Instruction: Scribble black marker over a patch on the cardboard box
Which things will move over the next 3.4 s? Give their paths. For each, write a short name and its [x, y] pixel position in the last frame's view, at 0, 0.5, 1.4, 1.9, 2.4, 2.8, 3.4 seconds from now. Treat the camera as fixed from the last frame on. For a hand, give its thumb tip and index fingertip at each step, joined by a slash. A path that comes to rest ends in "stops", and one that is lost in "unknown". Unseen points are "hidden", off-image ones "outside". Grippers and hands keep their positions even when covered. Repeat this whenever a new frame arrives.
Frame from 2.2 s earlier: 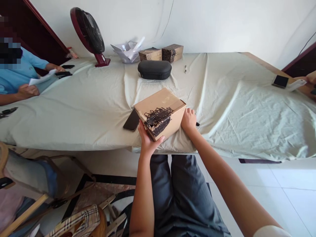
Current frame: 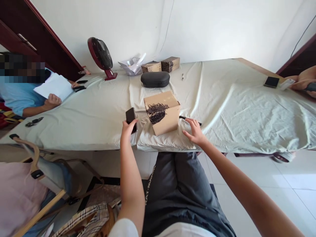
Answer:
smartphone with purple back: hidden [139, 131] [142, 131] [140, 126] [143, 126] [138, 123] [137, 119]
right hand: [182, 129]/[183, 119] [170, 125]/[166, 108] [168, 122]/[172, 107] unknown

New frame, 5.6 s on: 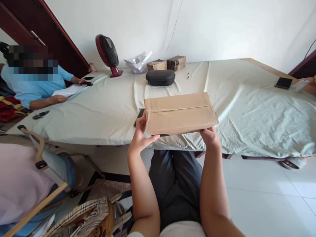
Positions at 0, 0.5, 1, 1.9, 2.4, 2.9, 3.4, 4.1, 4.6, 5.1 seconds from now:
cardboard box with black scribbles: [180, 114] [182, 116] [184, 117] [186, 112] [188, 117] [185, 116] [180, 119] [182, 121] [170, 121] [173, 121]
black marker pen: hidden hidden hidden hidden hidden hidden hidden hidden [200, 122] [198, 115]

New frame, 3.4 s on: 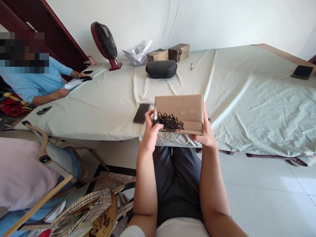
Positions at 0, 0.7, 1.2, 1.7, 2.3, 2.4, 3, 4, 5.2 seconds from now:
cardboard box with black scribbles: [179, 115] [182, 117] [170, 116] [172, 116] [170, 108] [170, 108] [169, 107] [165, 114] [168, 114]
black marker pen: hidden hidden [202, 117] [199, 110] [214, 95] [199, 104] [197, 124] [196, 106] [202, 92]
left hand: [161, 124]/[155, 113] [171, 133]/[157, 106] [162, 122]/[149, 106] [166, 122]/[151, 106] [177, 124]/[157, 104] [177, 124]/[157, 104] [173, 122]/[152, 105] [166, 123]/[146, 105] [166, 129]/[149, 106]
right hand: [188, 136]/[195, 102] [196, 125]/[192, 110] [190, 112]/[191, 110] [196, 115]/[192, 109] [172, 99]/[174, 101] [173, 106]/[177, 107] [175, 115]/[177, 115] [177, 99]/[183, 102] [182, 98]/[185, 102]

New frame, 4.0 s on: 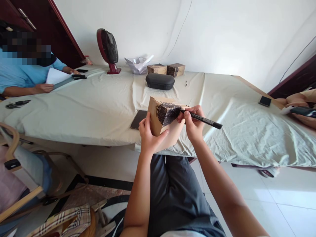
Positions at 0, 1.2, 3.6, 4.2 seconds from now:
cardboard box with black scribbles: [167, 122] [170, 123] [165, 113] hidden
black marker pen: [200, 118] [205, 108] [189, 124] [190, 124]
left hand: [167, 131]/[149, 112] [167, 136]/[153, 113] [160, 126]/[152, 116] unknown
right hand: [185, 110]/[188, 113] [187, 110]/[189, 114] [188, 124]/[186, 122] [184, 120]/[184, 121]

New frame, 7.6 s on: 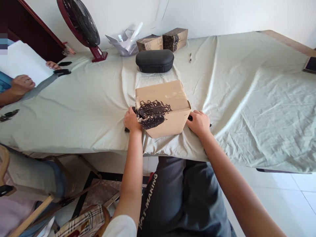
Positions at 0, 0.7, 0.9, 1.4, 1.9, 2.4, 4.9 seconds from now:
cardboard box with black scribbles: [162, 109] [162, 109] [162, 109] [164, 110] [166, 109] [168, 107] [206, 111]
left hand: [136, 113]/[132, 107] [110, 115]/[113, 103] [87, 111]/[95, 97] [159, 130]/[141, 107] [163, 134]/[143, 107] [164, 131]/[151, 117] unknown
right hand: [185, 116]/[188, 120] [187, 115]/[187, 114] [188, 114]/[188, 113] [189, 114]/[188, 112] [189, 114]/[188, 112] [189, 115]/[188, 114] [239, 129]/[232, 104]

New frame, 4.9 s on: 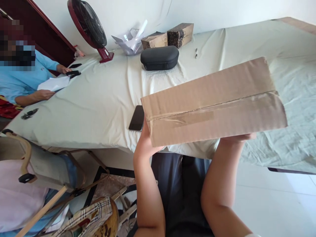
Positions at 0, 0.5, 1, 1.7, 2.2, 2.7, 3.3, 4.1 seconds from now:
cardboard box with black scribbles: [212, 107] [199, 108] [201, 103] [220, 97] [221, 98] [222, 98] [219, 98] [217, 98]
smartphone with purple back: [137, 118] [137, 118] [137, 118] [140, 114] stops
right hand: [248, 124]/[240, 98] [240, 128]/[234, 109] [236, 122]/[234, 109] [246, 112]/[240, 104] [250, 112]/[242, 102] [252, 112]/[241, 102] [247, 111]/[237, 102] [248, 110]/[237, 100]

